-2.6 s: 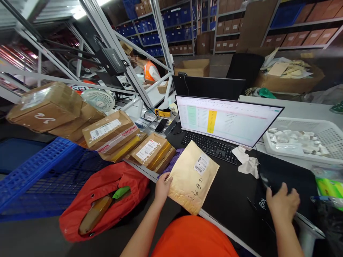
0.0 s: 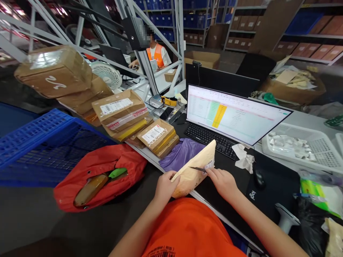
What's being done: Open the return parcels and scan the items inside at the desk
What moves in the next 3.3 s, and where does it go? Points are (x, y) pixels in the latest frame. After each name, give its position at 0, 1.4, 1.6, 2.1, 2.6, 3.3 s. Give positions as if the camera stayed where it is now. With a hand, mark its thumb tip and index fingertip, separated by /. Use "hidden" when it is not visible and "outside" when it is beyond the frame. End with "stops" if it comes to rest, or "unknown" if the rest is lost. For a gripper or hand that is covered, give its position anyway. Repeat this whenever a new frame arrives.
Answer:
yellow padded envelope: (194, 171) (193, 172) (188, 173) (197, 179) (195, 175) (206, 167)
slim black knife: (199, 169) (239, 183) stops
left hand: (178, 176)/(179, 178) (189, 166)/(188, 173) (187, 167)/(182, 174) (189, 170)/(187, 173) (180, 147)/(180, 150) (198, 158)/(191, 164)
right hand: (212, 174)/(207, 170) (195, 175)/(191, 166) (191, 180)/(188, 164) (193, 178)/(194, 180) (191, 202)/(198, 201) (200, 177)/(196, 172)

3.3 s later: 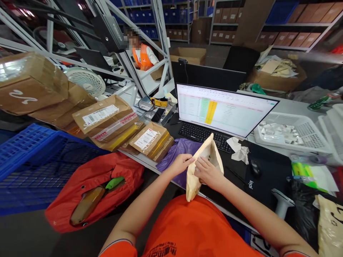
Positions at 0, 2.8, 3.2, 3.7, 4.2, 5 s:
yellow padded envelope: (204, 166) (214, 173) (203, 169) (202, 168) stops
gray barcode scanner: (282, 203) (282, 203) (282, 203) (282, 203) (278, 197) (264, 193)
large white plastic packet: hidden (209, 161) (201, 168) (196, 170) (193, 171) (196, 173)
left hand: (195, 158)/(188, 165) (195, 152)/(194, 152) (194, 158)/(192, 158) (178, 161)/(174, 159) (178, 173)/(174, 175) (181, 180)/(177, 180)
right hand: (198, 176)/(194, 172) (255, 168)/(255, 166) (221, 173)/(223, 166) (233, 177)/(233, 172) (267, 191)/(267, 193) (257, 192)/(257, 193)

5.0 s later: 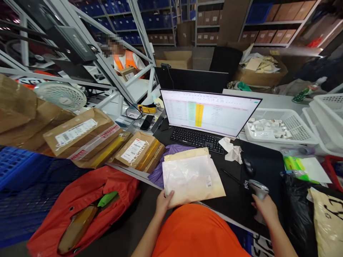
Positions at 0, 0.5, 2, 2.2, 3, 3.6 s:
yellow padded envelope: (194, 176) (194, 174) hidden hidden (157, 224) (201, 232)
gray barcode scanner: (259, 194) (268, 199) hidden hidden hidden (265, 200)
right hand: (252, 193)/(253, 193) (246, 197)/(252, 189) unknown

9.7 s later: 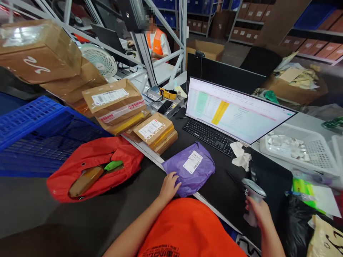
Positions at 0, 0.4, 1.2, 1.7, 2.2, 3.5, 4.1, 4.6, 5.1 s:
gray barcode scanner: (254, 196) (208, 170) (275, 211) (274, 207) (274, 207) (274, 207) hidden hidden hidden
black computer mouse: (254, 176) (254, 176) (254, 176) (252, 169) (252, 174) (254, 172) stops
purple mailer bag: (190, 169) (189, 168) (190, 168) (192, 168) (193, 168) (192, 168) (191, 172) (191, 174) (198, 171)
left hand: (180, 183)/(180, 178) (189, 193)/(187, 184) (184, 179)/(186, 181) (184, 180)/(185, 183) (184, 182)/(185, 184) (181, 179)/(182, 182) (182, 183)/(180, 188) (185, 182)/(180, 191) (167, 177)/(163, 185)
right hand: (244, 194)/(244, 194) (208, 179)/(207, 179) (263, 210)/(270, 207) (249, 171)/(255, 167) (250, 174)/(254, 170) (249, 171)/(257, 169) (184, 185)/(182, 178) (185, 189)/(187, 192) unknown

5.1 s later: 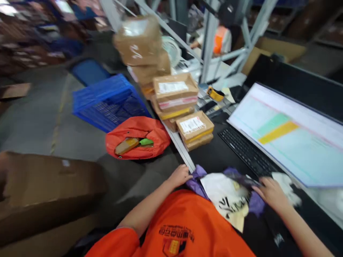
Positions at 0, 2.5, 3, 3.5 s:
gray barcode scanner: hidden (284, 238) outside outside
purple mailer bag: (228, 187) (206, 180) (206, 181) (209, 185)
small white and cream packet: (227, 198) (240, 184) stops
left hand: (193, 176)/(187, 182) (205, 179)/(204, 170) (207, 180)/(203, 173) (209, 185)/(205, 177)

